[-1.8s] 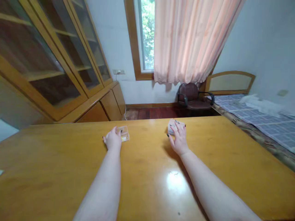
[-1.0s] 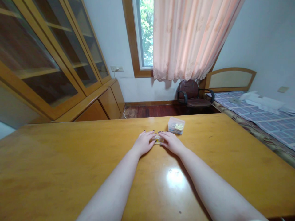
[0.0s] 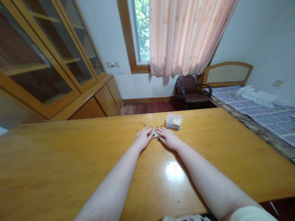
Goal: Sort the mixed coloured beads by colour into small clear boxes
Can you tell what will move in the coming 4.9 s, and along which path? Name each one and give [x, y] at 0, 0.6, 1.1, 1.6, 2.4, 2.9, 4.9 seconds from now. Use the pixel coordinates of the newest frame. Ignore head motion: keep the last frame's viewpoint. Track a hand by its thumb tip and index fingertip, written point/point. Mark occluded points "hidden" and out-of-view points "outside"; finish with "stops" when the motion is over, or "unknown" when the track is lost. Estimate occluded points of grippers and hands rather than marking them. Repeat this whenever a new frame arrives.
small clear box with white label: [155, 134] [166, 123] [178, 118] stops
left hand: [153, 134]/[154, 128] [151, 133]/[152, 126] [157, 133]/[155, 125] [169, 129]/[166, 120] [171, 130]/[167, 119] [172, 130]/[167, 116] unknown
right hand: [159, 138]/[154, 131] [169, 128]/[168, 122] [178, 120]/[183, 111] [179, 121]/[182, 114] [181, 119]/[183, 115] [180, 120]/[185, 112] [176, 128]/[177, 116]

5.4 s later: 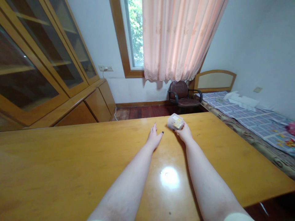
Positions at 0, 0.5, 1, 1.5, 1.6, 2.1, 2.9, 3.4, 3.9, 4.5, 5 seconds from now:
small clear box with white label: [177, 120] [196, 120] [198, 119] [198, 119] [198, 119] [198, 119] [198, 119] [198, 119] [198, 119] [198, 119] [182, 126]
clear box for pale yellow beads: [175, 122] [194, 121] [197, 121] stops
clear box of dark beads: [175, 125] [193, 124] [196, 126] stops
clear box of blue beads: [174, 128] [192, 127] [193, 128] [195, 129] stops
pale yellow beads: [177, 124] [196, 124] stops
left hand: [163, 132]/[156, 123] [163, 133]/[156, 124] [163, 134]/[157, 124] [161, 133]/[159, 126] [158, 132]/[158, 129] [138, 142]/[138, 137] [142, 143]/[136, 135] [143, 143]/[137, 135] [143, 143]/[136, 135] [140, 142]/[133, 134] [138, 142]/[131, 134]
right hand: [175, 130]/[178, 122] [188, 128]/[198, 125] [190, 125]/[209, 126] [187, 124]/[194, 118] [171, 129]/[170, 126] [150, 141]/[152, 135] [147, 144]/[153, 131] [145, 143]/[152, 132] unknown

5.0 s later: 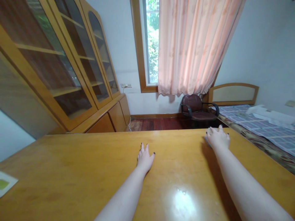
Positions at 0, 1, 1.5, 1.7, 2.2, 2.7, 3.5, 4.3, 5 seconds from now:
small clear box with white label: [198, 140] [164, 152] [163, 154] [163, 155] [161, 156] [162, 149] [161, 152] [161, 151] [168, 152]
left hand: [153, 154]/[147, 145] [161, 158]/[164, 150] [162, 155]/[165, 150] [161, 155]/[164, 151] [160, 154]/[162, 152] [159, 149]/[159, 146] [160, 149]/[159, 146] [162, 152]/[160, 146] [162, 154]/[162, 150]
right hand: [208, 132]/[210, 128] [162, 153]/[165, 145] [162, 150]/[161, 151] [162, 149]/[162, 153] [161, 150]/[161, 153] [166, 147]/[164, 147] [163, 150]/[160, 151] [165, 149]/[164, 149] [169, 144]/[168, 148]

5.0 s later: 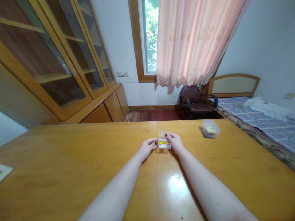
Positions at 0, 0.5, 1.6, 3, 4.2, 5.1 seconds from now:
small clear box with white label: [164, 141] [162, 141] [156, 139] [156, 144] [135, 140] [130, 141]
clear box for pale yellow beads: [211, 128] [211, 128] [211, 128] [211, 128] [211, 126] [161, 139]
bright yellow beads: [162, 143] [161, 141] [155, 142] hidden [156, 146] [156, 146]
pale yellow beads: [211, 130] [211, 130] [211, 130] [211, 130] hidden [163, 140]
left hand: [159, 143]/[159, 140] [158, 143]/[156, 135] [151, 142]/[153, 135] [154, 138]/[157, 138] [132, 136]/[128, 134] [152, 142]/[151, 132]
right hand: [165, 134]/[164, 137] [166, 134]/[164, 135] [164, 140]/[161, 137] [157, 147]/[154, 137] [205, 125]/[217, 121] [163, 142]/[166, 131]

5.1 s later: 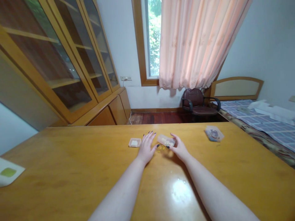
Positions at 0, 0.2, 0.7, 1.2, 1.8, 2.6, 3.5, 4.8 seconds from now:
clear box for pale yellow beads: [166, 141] [165, 145] [165, 146] [164, 145] [164, 147] [163, 146] [161, 139] [163, 140]
pale yellow beads: [167, 142] [166, 145] hidden hidden hidden [161, 150] [161, 142] [163, 145]
left hand: [157, 144]/[156, 134] [161, 149]/[164, 142] [163, 147]/[167, 143] [162, 147]/[166, 143] [160, 147]/[163, 145] [157, 143]/[160, 143] [150, 137]/[153, 136] [152, 147]/[158, 137]
right hand: [167, 144]/[170, 133] [166, 147]/[167, 137] [165, 146]/[166, 138] [166, 143]/[167, 137] [166, 143]/[166, 137] [165, 142]/[166, 137] [168, 140]/[167, 134] [168, 142]/[166, 137]

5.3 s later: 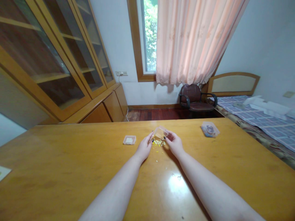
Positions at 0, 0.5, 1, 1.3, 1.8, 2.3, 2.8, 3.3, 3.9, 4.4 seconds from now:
clear box for pale yellow beads: [159, 133] [159, 137] [158, 136] [159, 137] [157, 135] [149, 129] stops
clear box of dark beads: [210, 129] [210, 129] [210, 129] [210, 129] [210, 129] [210, 129] [210, 129] [207, 128] [160, 139] [163, 139]
left hand: [152, 142]/[154, 132] [155, 145]/[153, 132] [156, 143]/[155, 132] [159, 146]/[155, 131] [154, 142]/[152, 131] [147, 133]/[146, 126] [140, 134]/[142, 128] [155, 150]/[157, 144] [153, 145]/[151, 135] [162, 145]/[164, 136]
right hand: [164, 138]/[163, 132] [162, 141]/[161, 136] [162, 140]/[161, 135] [161, 140]/[161, 135] [164, 138]/[165, 132] [173, 132]/[173, 130] [178, 129]/[177, 128] [203, 129]/[212, 127] [162, 142]/[163, 133] [164, 142]/[166, 132]

